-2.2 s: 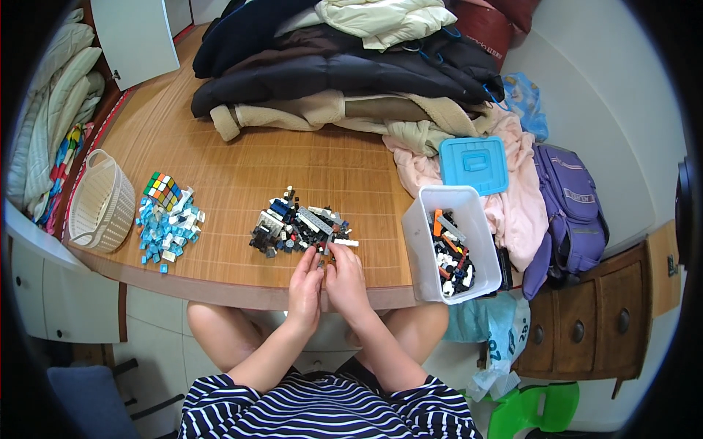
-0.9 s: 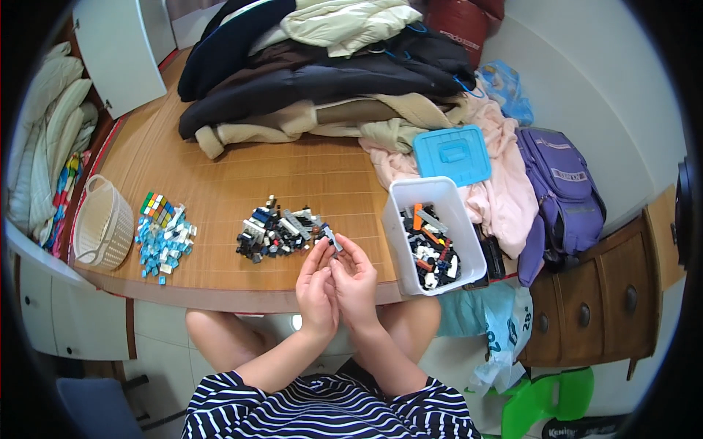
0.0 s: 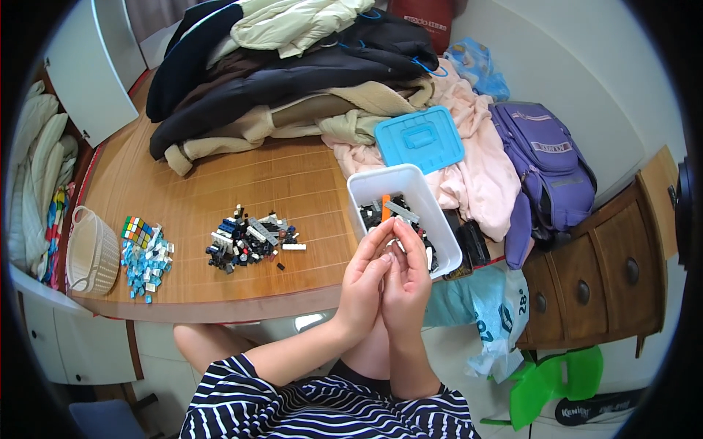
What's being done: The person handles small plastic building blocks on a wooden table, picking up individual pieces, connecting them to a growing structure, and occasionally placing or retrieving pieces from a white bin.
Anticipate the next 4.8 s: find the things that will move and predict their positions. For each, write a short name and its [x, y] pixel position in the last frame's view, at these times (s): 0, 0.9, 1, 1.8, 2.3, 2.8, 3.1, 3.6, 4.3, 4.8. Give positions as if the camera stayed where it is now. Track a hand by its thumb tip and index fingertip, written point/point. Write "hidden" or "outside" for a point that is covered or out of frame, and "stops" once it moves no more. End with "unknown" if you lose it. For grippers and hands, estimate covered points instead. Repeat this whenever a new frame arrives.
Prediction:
long white brick with small blocks: [293, 247] [290, 251] [287, 255] [283, 256] [278, 258] [278, 258] [363, 232] hidden hidden hidden
left hand: [382, 260]/[386, 222] [273, 281]/[274, 264] [273, 278]/[275, 262] [274, 276]/[272, 260] [273, 275]/[276, 256] [282, 286]/[276, 255] [360, 272]/[354, 229] [397, 264]/[396, 225] [253, 287]/[250, 269] [266, 273]/[267, 256]
right hand: [389, 259]/[393, 226] [290, 253]/[288, 236] [287, 255]/[287, 239] [280, 263]/[282, 252] [280, 262]/[280, 253] [281, 266]/[281, 251] [364, 244]/[366, 223] [407, 247]/[407, 227] [280, 264]/[283, 243] [279, 256]/[278, 246]

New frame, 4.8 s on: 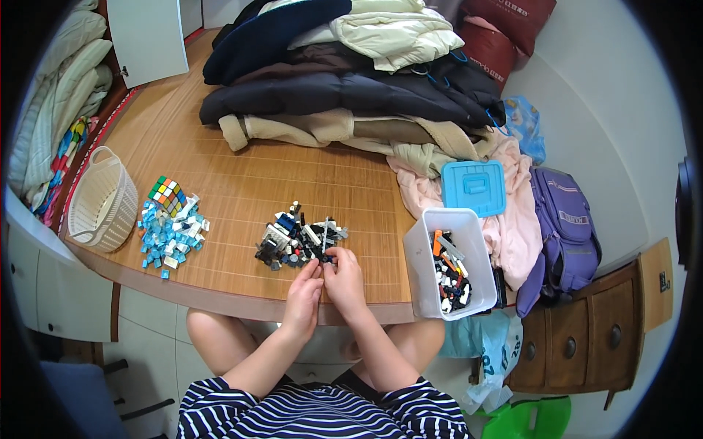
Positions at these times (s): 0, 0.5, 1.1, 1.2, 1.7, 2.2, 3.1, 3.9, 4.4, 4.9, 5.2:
small bunch of black and navy blocks: [323, 256] [324, 257] [326, 257] [326, 258] [327, 259] [320, 268] [464, 284] hidden hidden hidden hidden
left hand: [315, 279]/[312, 261] [317, 277]/[312, 259] [319, 277]/[315, 257] [318, 276]/[314, 257] [318, 274]/[313, 256] [313, 283]/[308, 261] [448, 293]/[456, 263] [294, 289]/[288, 264] [291, 282]/[284, 258] [296, 274]/[293, 256] [295, 268]/[296, 253]
right hand: [325, 263]/[327, 253] [326, 266]/[326, 252] [327, 262]/[327, 252] [327, 263]/[326, 252] [327, 265]/[325, 254] [317, 272]/[313, 261] [463, 286]/[468, 268] [324, 287]/[328, 268] [311, 274]/[311, 255] stops

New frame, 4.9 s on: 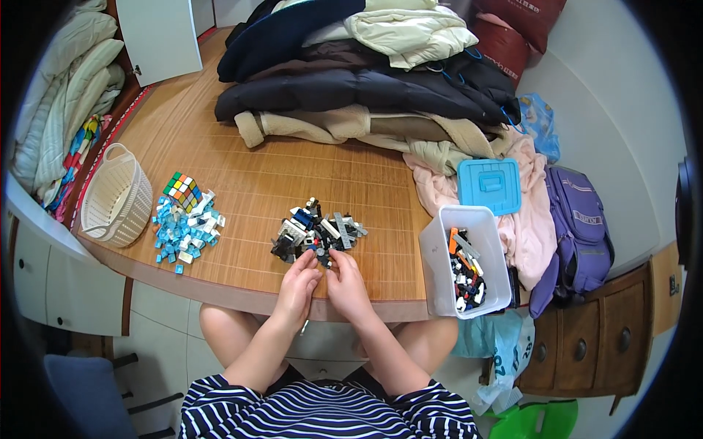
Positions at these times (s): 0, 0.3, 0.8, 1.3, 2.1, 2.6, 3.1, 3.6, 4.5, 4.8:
left hand: [312, 271]/[309, 253] [311, 264]/[312, 250] [323, 263]/[323, 247] [319, 278]/[318, 256] [462, 289]/[471, 259] [418, 292]/[422, 257] [323, 294]/[326, 282] [317, 277]/[319, 259] [325, 278]/[321, 258] [328, 275]/[325, 258]
right hand: [327, 269]/[329, 250] [327, 267]/[328, 250] [328, 267]/[327, 249] [325, 277]/[324, 258] [478, 286]/[489, 267] [428, 286]/[431, 262] [332, 273]/[329, 265] [329, 256]/[330, 233] [332, 269]/[335, 252] [336, 268]/[335, 252]

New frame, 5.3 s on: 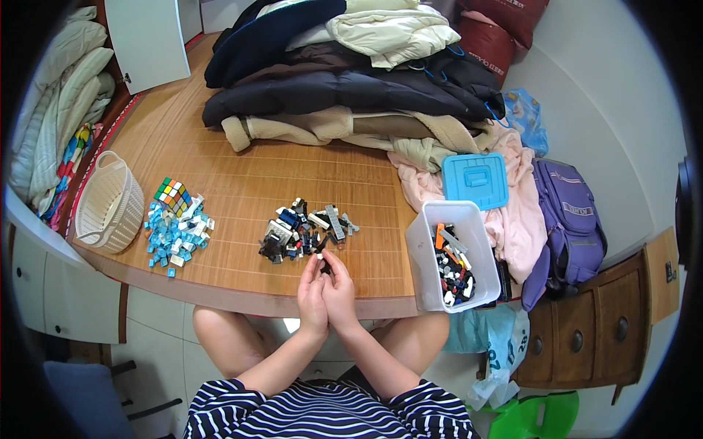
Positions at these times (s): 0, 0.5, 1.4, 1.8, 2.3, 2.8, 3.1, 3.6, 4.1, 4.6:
small bunch of black and white blocks: [324, 264] [324, 266] [469, 271] hidden hidden hidden hidden hidden hidden hidden
small bunch of black blocks: hidden hidden hidden hidden hidden [311, 246] [312, 254] [320, 261] [326, 264] [328, 265]
left hand: [314, 277]/[313, 257] [319, 280]/[316, 257] [457, 277]/[465, 257] [456, 280]/[456, 249] [337, 291]/[340, 268] [304, 288]/[306, 270] [301, 284]/[299, 265] [306, 284]/[303, 262] [317, 279]/[314, 257] [319, 280]/[313, 255]
right hand: [321, 274]/[320, 253] [322, 275]/[322, 254] [469, 282]/[479, 256] [467, 283]/[483, 255] [354, 282]/[353, 262] [320, 259]/[316, 247] [318, 262]/[311, 246] [333, 274]/[330, 253] stops

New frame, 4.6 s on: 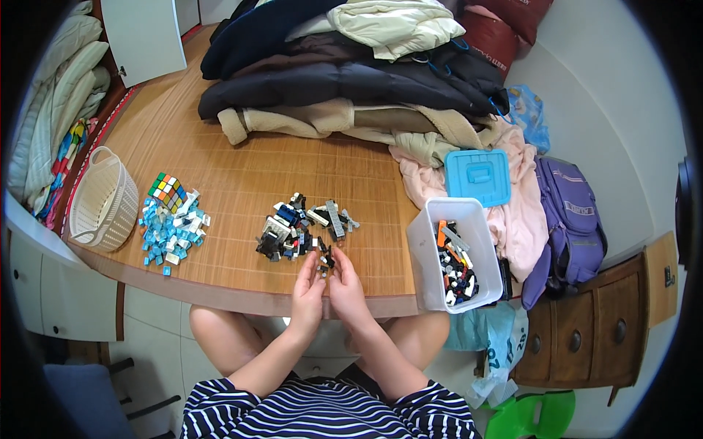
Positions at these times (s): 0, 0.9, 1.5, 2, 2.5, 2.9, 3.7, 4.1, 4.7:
small bunch of black blocks: [326, 262] [334, 260] [473, 275] hidden hidden hidden hidden hidden hidden
small bunch of black, white and blue blocks: hidden hidden hidden hidden hidden hidden [306, 263] [318, 259] [327, 258]
left hand: [317, 279]/[311, 252] [330, 279]/[325, 247] [464, 276]/[472, 245] [464, 276]/[471, 244] [433, 284]/[439, 250] [296, 295]/[306, 288] [293, 285]/[292, 261] [305, 283]/[305, 257] [321, 274]/[314, 252]
right hand: [326, 272]/[330, 248] [331, 277]/[336, 251] [472, 287]/[492, 255] [476, 286]/[497, 260] [440, 287]/[454, 256] [335, 297]/[326, 288] [319, 276]/[308, 255] [328, 269]/[326, 250] [321, 271]/[326, 249]

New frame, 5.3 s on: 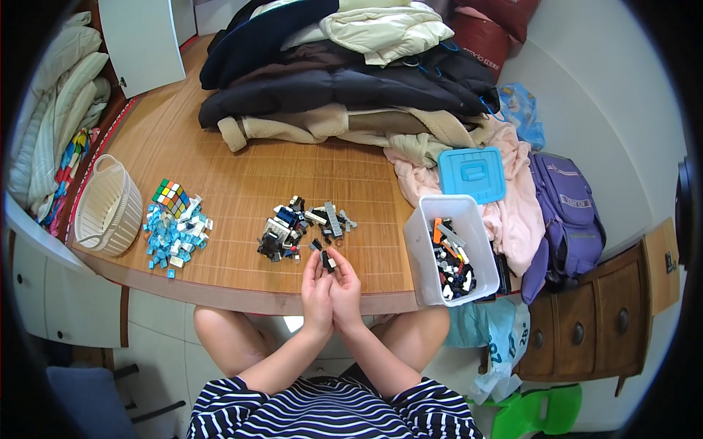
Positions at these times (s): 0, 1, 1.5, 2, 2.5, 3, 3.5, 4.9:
gray brick with small blocks: hidden hidden hidden hidden [336, 257] [331, 256] [333, 259] [357, 253]
long gray plate: [333, 219] [333, 219] [333, 219] [334, 219] [322, 236] stops
left hand: [323, 275]/[316, 252] [458, 285]/[464, 252] [352, 281]/[356, 255] [322, 279]/[326, 268] [316, 277]/[319, 263] [321, 278]/[319, 258] [329, 275]/[324, 255] [349, 275]/[347, 247]
right hand: [321, 272]/[326, 250] [460, 281]/[472, 251] [362, 279]/[363, 252] [340, 235]/[340, 214] [338, 271]/[335, 246] [330, 267]/[331, 247] [329, 270]/[334, 247] [351, 269]/[358, 242]

